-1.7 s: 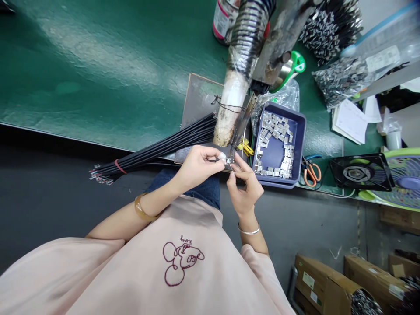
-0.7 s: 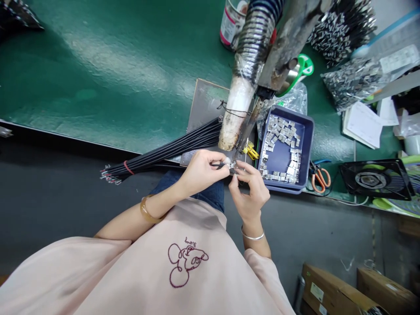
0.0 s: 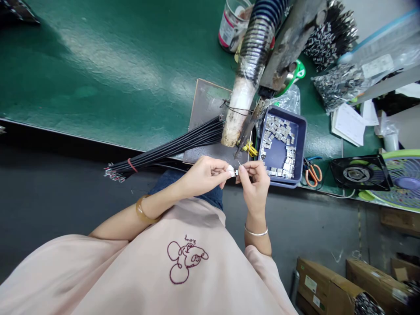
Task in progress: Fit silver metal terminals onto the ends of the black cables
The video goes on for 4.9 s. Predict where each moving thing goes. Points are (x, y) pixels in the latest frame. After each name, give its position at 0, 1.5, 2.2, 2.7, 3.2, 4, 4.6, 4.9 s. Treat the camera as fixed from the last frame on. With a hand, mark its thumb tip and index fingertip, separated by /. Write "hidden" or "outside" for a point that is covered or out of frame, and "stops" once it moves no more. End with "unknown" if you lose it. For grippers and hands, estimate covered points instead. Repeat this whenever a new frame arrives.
silver metal terminal: (237, 172) (238, 166) (236, 160) (236, 161) (226, 197) hidden hidden hidden
silver metal terminal: hidden hidden hidden hidden hidden hidden (245, 163) (234, 165)
left hand: (233, 176)/(224, 187) (233, 174)/(232, 178) (233, 163)/(229, 167) (231, 164)/(228, 170) (226, 187)/(223, 190) (215, 157)/(222, 156) (230, 169)/(231, 172) (233, 171)/(230, 172)
right hand: (240, 167)/(241, 171) (235, 172)/(235, 173) (237, 168)/(237, 169) (236, 173)/(237, 174) (288, 171)/(294, 167) (275, 149)/(274, 154) (247, 170)/(245, 170) (236, 169)/(233, 169)

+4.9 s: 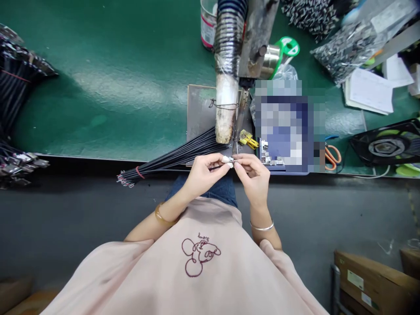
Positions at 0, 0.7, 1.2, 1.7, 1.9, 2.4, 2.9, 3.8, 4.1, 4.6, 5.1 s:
left hand: (233, 166)/(231, 168) (233, 162)/(230, 166) (231, 161)/(231, 165) (231, 159)/(232, 160) (230, 157)/(233, 157) (230, 159)/(233, 161) (229, 161)/(230, 168) (229, 160)/(227, 167) (231, 167)/(230, 172) (229, 170)/(228, 176) (230, 164)/(229, 169)
right hand: (236, 164)/(233, 164) (245, 167)/(240, 162) (239, 169)/(238, 170) (238, 165)/(237, 166) (238, 163)/(235, 164) (237, 163)/(235, 164) (238, 163)/(237, 164) (238, 164)/(236, 166) (241, 164)/(241, 166) (236, 171)/(232, 171) (265, 165)/(270, 157)

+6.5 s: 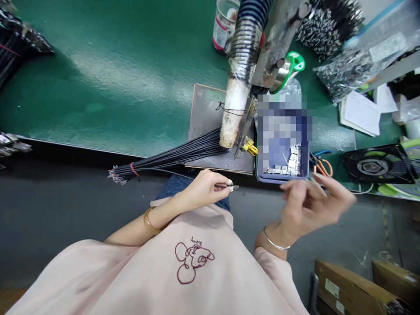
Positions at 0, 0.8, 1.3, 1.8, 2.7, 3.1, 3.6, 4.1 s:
silver metal terminal: hidden (286, 158) (237, 167) (238, 170) (238, 162) (236, 161) stops
left hand: (228, 189)/(229, 192) (228, 172)/(232, 173) (230, 172)/(230, 177) (232, 174)/(232, 177) (231, 164)/(228, 172) (230, 165)/(230, 169) (231, 162)/(233, 162) (231, 162)/(229, 167)
right hand: (299, 179)/(312, 174) (284, 158)/(289, 165) (241, 173)/(240, 173) (244, 174)/(244, 174) (241, 173)/(241, 173) (238, 172)/(237, 173) (237, 167)/(236, 168) (237, 166)/(236, 167)

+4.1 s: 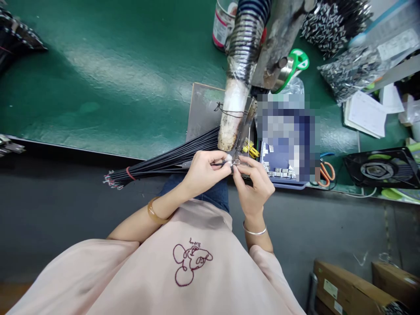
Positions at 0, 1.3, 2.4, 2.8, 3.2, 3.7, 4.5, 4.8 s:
silver metal terminal: (236, 162) (232, 176) (235, 163) (235, 164) (238, 178) hidden hidden hidden
silver metal terminal: hidden hidden hidden hidden hidden hidden (252, 167) (232, 168)
left hand: (230, 166)/(227, 170) (228, 180)/(228, 182) (232, 166)/(228, 169) (232, 166)/(227, 170) (232, 180)/(230, 185) (215, 150)/(218, 147) (227, 174)/(229, 177) (227, 174)/(229, 175)
right hand: (236, 169)/(235, 171) (233, 176)/(233, 178) (236, 171)/(237, 172) (236, 173)/(236, 176) (260, 181)/(262, 180) (273, 147)/(276, 153) (252, 173)/(253, 173) (234, 173)/(232, 173)

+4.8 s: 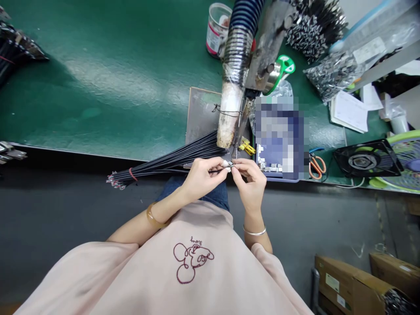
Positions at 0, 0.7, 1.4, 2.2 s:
right hand: (233, 169)/(231, 169) (235, 171)/(231, 172) (243, 174)/(239, 172) (236, 173)/(235, 174)

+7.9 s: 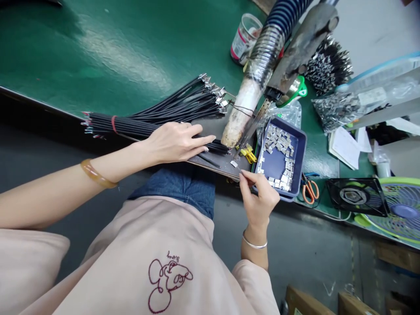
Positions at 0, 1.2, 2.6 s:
silver metal terminal: (234, 164) (248, 169) (236, 168)
left hand: (205, 148)/(214, 139) (228, 171)/(227, 174) (227, 168)/(226, 172)
right hand: (242, 176)/(239, 174) (249, 176)/(249, 176) (240, 175)/(240, 176)

